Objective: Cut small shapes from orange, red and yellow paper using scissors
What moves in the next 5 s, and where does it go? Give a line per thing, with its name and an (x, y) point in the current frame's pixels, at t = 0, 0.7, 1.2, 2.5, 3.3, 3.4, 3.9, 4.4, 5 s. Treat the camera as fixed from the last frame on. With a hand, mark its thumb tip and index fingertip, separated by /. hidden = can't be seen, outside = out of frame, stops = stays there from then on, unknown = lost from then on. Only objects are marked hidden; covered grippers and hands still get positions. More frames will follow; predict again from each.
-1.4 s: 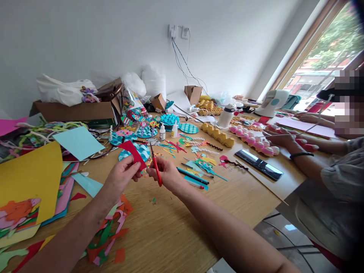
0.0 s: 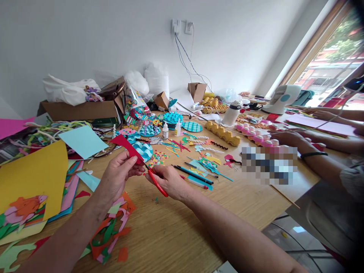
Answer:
red paper piece: (128, 149) (128, 149) (132, 151) (134, 155) (135, 158) stops
left hand: (141, 157)/(139, 160) (140, 157)/(135, 162) (143, 158)/(138, 164) (142, 159)/(138, 164) (142, 159)/(138, 164) (141, 159)/(137, 164) (144, 161)/(140, 166) (142, 159)/(138, 165) (142, 162)/(134, 166)

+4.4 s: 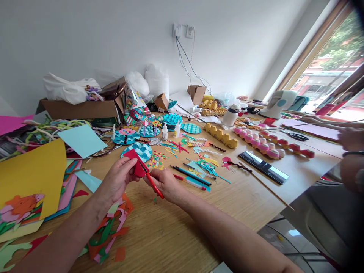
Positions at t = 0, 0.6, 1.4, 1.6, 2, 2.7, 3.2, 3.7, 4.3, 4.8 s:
red-handled scissors: (150, 178) (150, 178) (150, 178) (149, 178) (150, 179) (150, 178) (151, 178) (152, 177) (166, 159) (159, 163)
red paper piece: (136, 162) (136, 161) (138, 164) (138, 165) (140, 167) (142, 168) (143, 170) (142, 169) (137, 167) (137, 167)
left hand: (142, 160)/(137, 165) (142, 162)/(134, 166) (143, 162)/(137, 167) (142, 161)/(136, 165) (145, 162)/(138, 167) (145, 164)/(140, 169) (148, 166)/(144, 168) (144, 163)/(147, 162) (136, 161)/(141, 159) (136, 161)/(141, 158)
right hand: (140, 177)/(151, 187) (140, 177)/(150, 187) (144, 177)/(152, 186) (145, 177)/(151, 186) (146, 176)/(152, 185) (147, 176)/(151, 185) (146, 176)/(151, 185) (146, 173)/(152, 183) (151, 164)/(159, 161) (153, 170)/(156, 166)

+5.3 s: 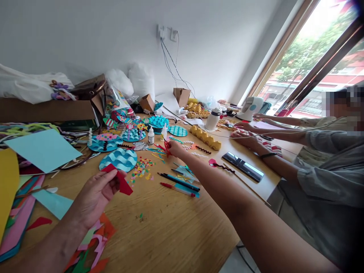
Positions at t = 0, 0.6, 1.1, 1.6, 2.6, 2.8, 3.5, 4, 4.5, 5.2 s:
red-handled scissors: (166, 145) (148, 165) (143, 172) (142, 173) (136, 192) stops
red paper piece: (119, 178) (123, 181) (126, 171) (119, 167) (105, 160) (105, 161) (107, 161) (112, 163) (112, 163) (115, 166)
thin red paper cutout: (162, 148) (167, 154) stops
left hand: (120, 171)/(120, 171) (126, 173)/(125, 176) (132, 178)/(129, 184) (130, 178)/(128, 183) (119, 169)/(116, 172) (120, 169)/(117, 173) (119, 169)/(116, 173) (123, 172)/(118, 178) stops
right hand: (163, 148)/(165, 145) (136, 177)/(144, 173) (127, 187)/(139, 176) (124, 184)/(137, 178) (122, 193)/(138, 200) stops

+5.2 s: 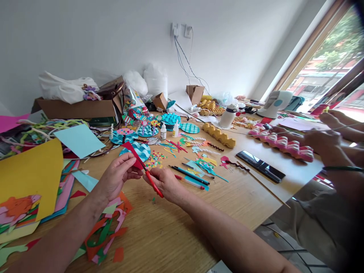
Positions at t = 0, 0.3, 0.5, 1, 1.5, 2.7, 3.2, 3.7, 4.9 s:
red paper piece: (134, 154) (134, 155) (135, 156) (135, 156) (135, 157) (135, 158) stops

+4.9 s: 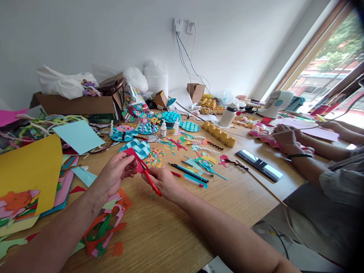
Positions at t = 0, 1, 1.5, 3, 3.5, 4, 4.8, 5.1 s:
left hand: (138, 157)/(135, 160) (139, 158)/(136, 160) (139, 158)/(137, 160) (141, 161)/(138, 164) (140, 161)/(135, 165) (142, 163)/(139, 166) (144, 164)/(142, 165) (144, 163)/(147, 160)

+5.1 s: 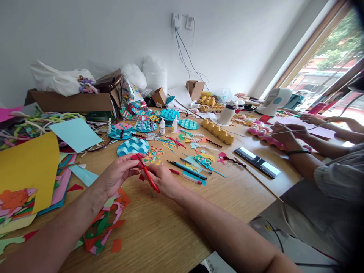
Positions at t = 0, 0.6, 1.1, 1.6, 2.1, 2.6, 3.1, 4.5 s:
red-handled scissors: (146, 172) (157, 160) (145, 173) (147, 170) (152, 164) (142, 175) (148, 171) (150, 168)
red paper piece: (138, 159) (131, 160) (131, 159) (121, 153) (120, 159) (115, 162) hidden hidden
left hand: (142, 161)/(145, 158) (133, 154)/(131, 154) (129, 154)/(127, 151) (123, 151)/(120, 149) (123, 154)/(120, 152) (123, 156)/(125, 145) (136, 170)/(138, 172) (133, 168)/(133, 171)
right hand: (140, 171)/(143, 182) (149, 166)/(156, 166) (148, 177)/(147, 173) (147, 173)/(149, 172) (152, 170)/(152, 169) (144, 175)/(145, 173) (147, 173)/(149, 172) (147, 175)/(150, 173)

